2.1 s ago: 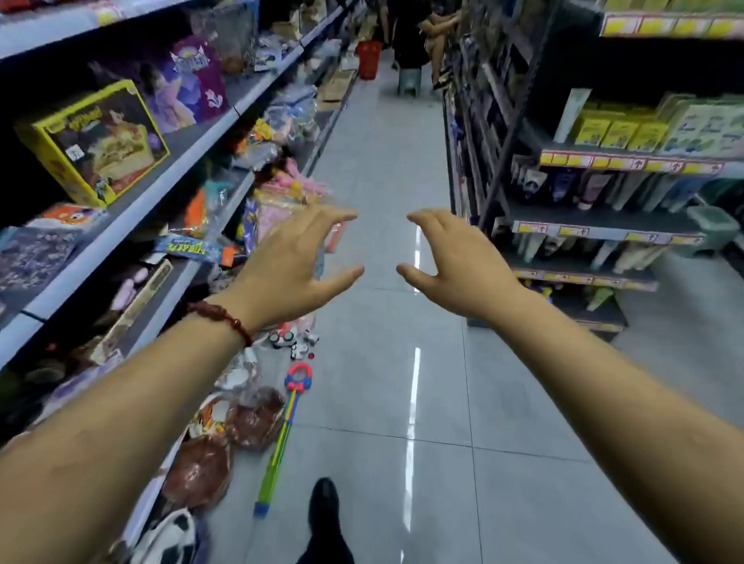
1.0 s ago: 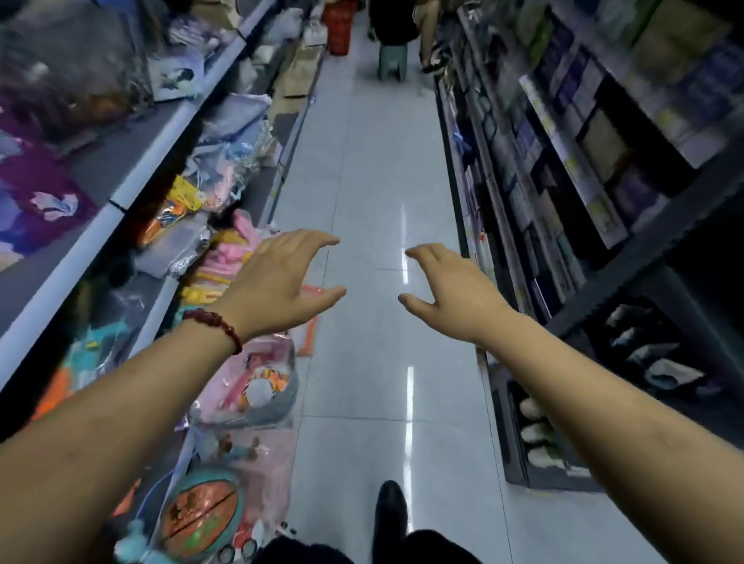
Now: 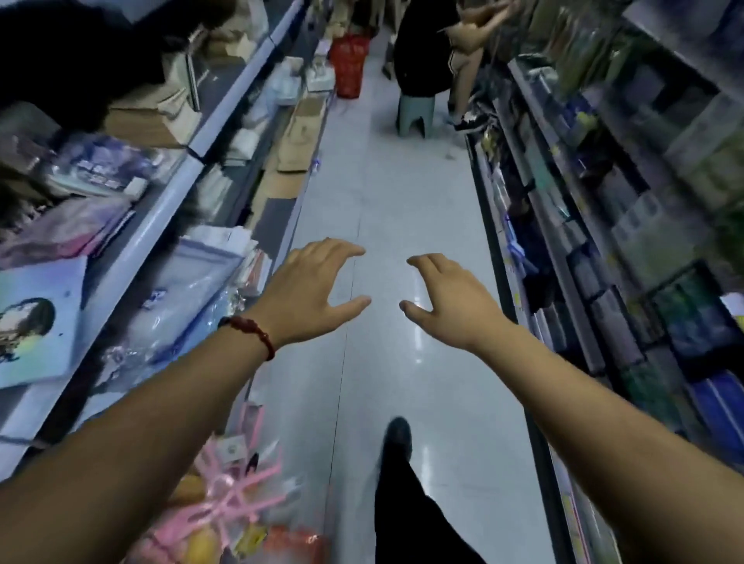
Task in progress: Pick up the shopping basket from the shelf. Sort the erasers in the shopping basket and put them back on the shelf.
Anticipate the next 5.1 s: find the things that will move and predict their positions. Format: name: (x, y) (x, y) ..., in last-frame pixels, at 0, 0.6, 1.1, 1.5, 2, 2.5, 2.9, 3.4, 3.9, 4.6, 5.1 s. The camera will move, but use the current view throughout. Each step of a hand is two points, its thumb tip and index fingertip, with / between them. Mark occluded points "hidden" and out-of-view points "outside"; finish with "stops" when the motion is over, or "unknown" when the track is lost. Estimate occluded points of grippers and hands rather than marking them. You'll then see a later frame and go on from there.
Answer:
left hand: (367, 295)/(360, 251) (364, 84)/(359, 69) (362, 18)/(358, 9) outside outside outside outside outside outside outside (355, 0)/(348, 7)
right hand: (404, 300)/(414, 258) (388, 100)/(391, 83) (381, 29)/(385, 18) outside outside outside outside outside outside outside (354, 3)/(345, 5)

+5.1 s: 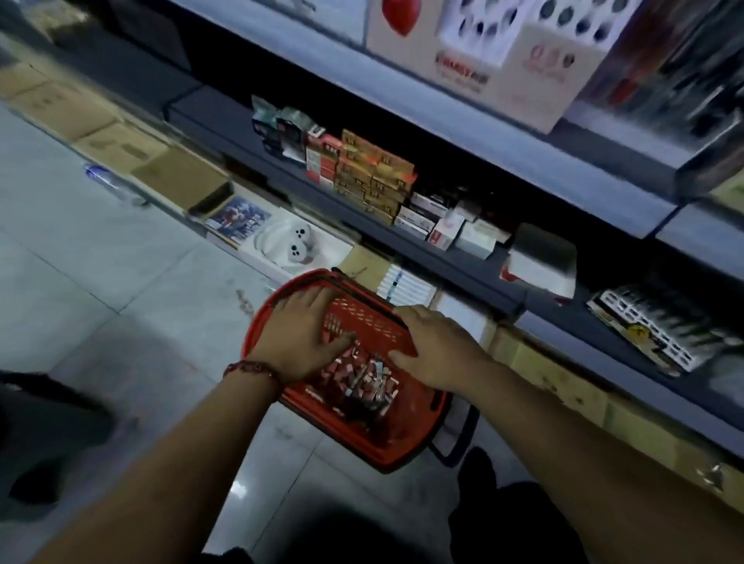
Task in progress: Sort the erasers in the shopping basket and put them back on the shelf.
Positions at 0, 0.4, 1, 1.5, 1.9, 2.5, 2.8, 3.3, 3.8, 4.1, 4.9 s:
red shopping basket: (351, 370) (351, 370) (351, 370) (351, 370) (351, 370) (366, 402) (355, 441) (354, 481) (341, 478) stops
left hand: (357, 332)/(338, 291) (378, 382)/(364, 346) (391, 501)/(373, 447) (361, 445)/(349, 406) (352, 459)/(339, 429) (371, 494)/(360, 462) (369, 528)/(361, 496) (374, 540)/(359, 525) (307, 479)/(308, 451) (327, 463)/(327, 441) (336, 485)/(334, 477)
right hand: (387, 350)/(393, 305) (400, 402)/(404, 364) (412, 502)/(417, 450) (368, 473)/(372, 425) (373, 469)/(369, 435) (406, 487)/(393, 463) (411, 516)/(393, 490) (392, 546)/(385, 513) (374, 473)/(361, 447) (366, 442)/(345, 430) (368, 462)/(363, 454)

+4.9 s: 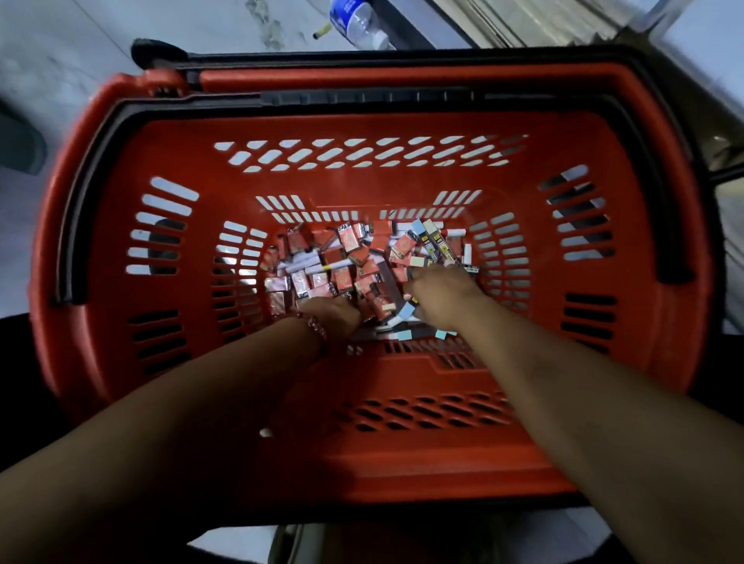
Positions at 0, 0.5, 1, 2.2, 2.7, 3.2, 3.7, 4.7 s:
white marker with purple band: hidden hidden hidden hidden hidden (387, 346) (376, 279) (412, 239)
white marker with pink band: hidden hidden (374, 325) hidden (381, 269) (380, 274) (367, 234) (422, 267)
white marker with orange band: hidden (376, 343) (371, 337) hidden (371, 284) (361, 296) (376, 309) (409, 338)
bunch of pencil lead cases: (424, 328) (424, 328) (424, 328) (424, 328) (408, 331) (397, 345) (404, 287) (458, 303)
right hand: (418, 305)/(411, 292) (417, 292)/(423, 296) (412, 282)/(432, 277) (416, 306)/(412, 296) (417, 345)/(416, 328) (419, 348)/(408, 343) (406, 321)/(405, 296) (456, 286)/(465, 285)

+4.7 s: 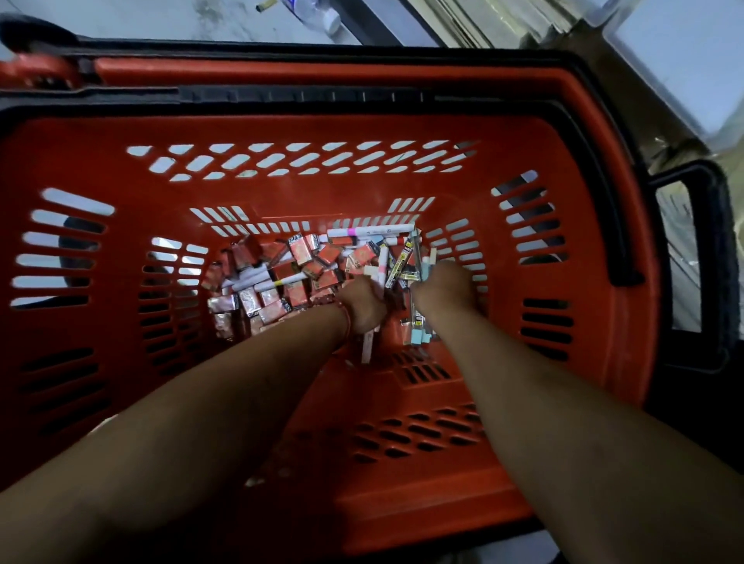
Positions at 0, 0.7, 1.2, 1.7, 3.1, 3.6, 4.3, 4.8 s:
white marker with orange band: (369, 343) (401, 340) (381, 337) (381, 337) (381, 337) (381, 337) hidden hidden
bunch of pencil lead cases: (418, 305) (424, 320) (424, 324) (424, 318) (432, 308) (422, 304) (424, 309) (414, 316)
left hand: (380, 306)/(385, 310) (406, 355)/(406, 351) (391, 337)/(402, 321) (328, 293)/(331, 279) (385, 317)/(400, 293) (378, 288)/(386, 260) (409, 324)/(406, 293) (387, 325)/(397, 315)
right hand: (416, 285)/(425, 283) (401, 289)/(404, 286) (443, 332)/(418, 316) (431, 324)/(414, 304) (436, 302)/(428, 290) (429, 277)/(422, 243) (433, 266)/(425, 237) (413, 278)/(417, 256)

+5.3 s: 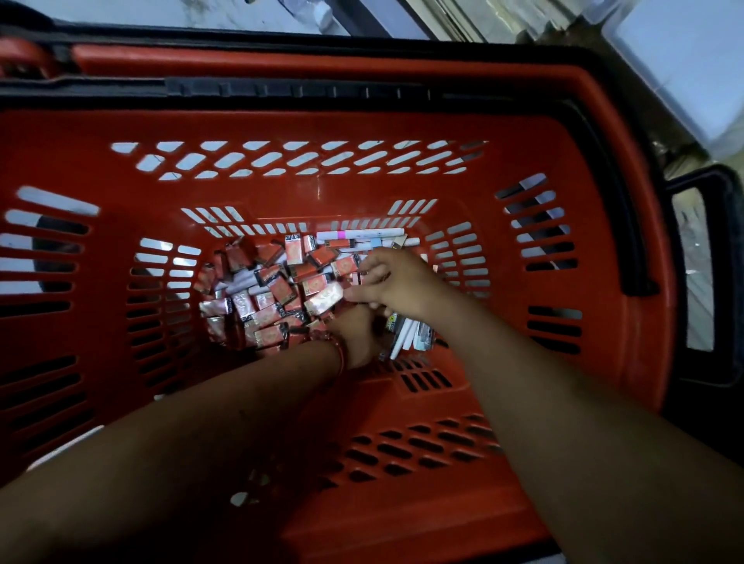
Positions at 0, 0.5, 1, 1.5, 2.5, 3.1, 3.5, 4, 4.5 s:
white marker with orange band: hidden hidden hidden hidden (381, 362) (391, 260) (404, 261) hidden hidden
bunch of pencil lead cases: (408, 331) (415, 302) (410, 304) (410, 297) (410, 302) (399, 311) stops
left hand: (391, 338)/(384, 323) (404, 342)/(399, 324) (401, 335)/(388, 342) (418, 349)/(423, 336) (369, 358)/(360, 355) (370, 296)/(365, 294) (360, 320)/(351, 316) (368, 300)/(360, 292) (380, 306)/(375, 305)
right hand: (348, 295)/(362, 279) (419, 332)/(413, 321) (436, 349)/(399, 320) (422, 309)/(416, 309) (429, 306)/(437, 269) (401, 283)/(407, 261) (416, 288)/(417, 286) (390, 291)/(366, 250) (402, 285)/(397, 265)

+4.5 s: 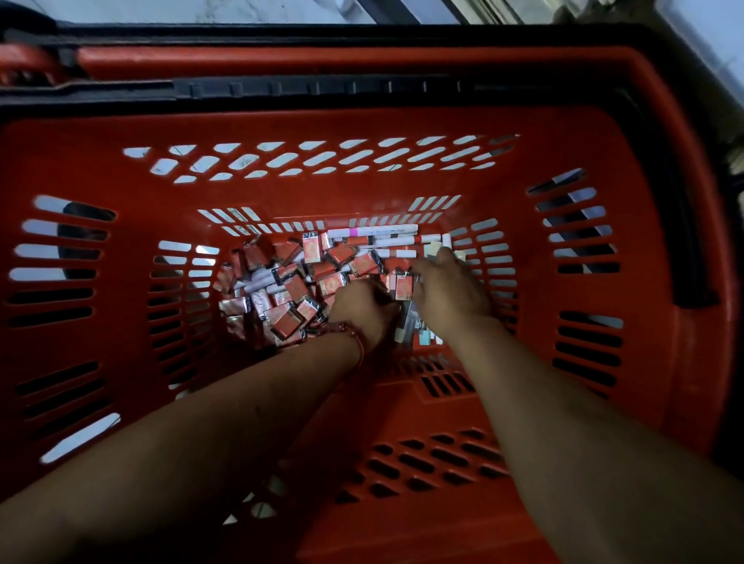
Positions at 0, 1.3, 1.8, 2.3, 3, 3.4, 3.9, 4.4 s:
red shopping basket: (343, 295) (343, 295) (343, 295) (343, 295) (343, 295) (343, 295) (277, 249) (219, 232)
bunch of pencil lead cases: (415, 322) (419, 325) (406, 341) (396, 333) stops
left hand: (396, 303)/(390, 302) (395, 294)/(378, 285) unknown
right hand: (419, 282)/(414, 261) (422, 293)/(410, 273) (408, 304)/(407, 287) (361, 339)/(358, 309) (329, 343)/(316, 304) (351, 297)/(348, 242) (320, 257)/(301, 191) (260, 214)/(244, 181)

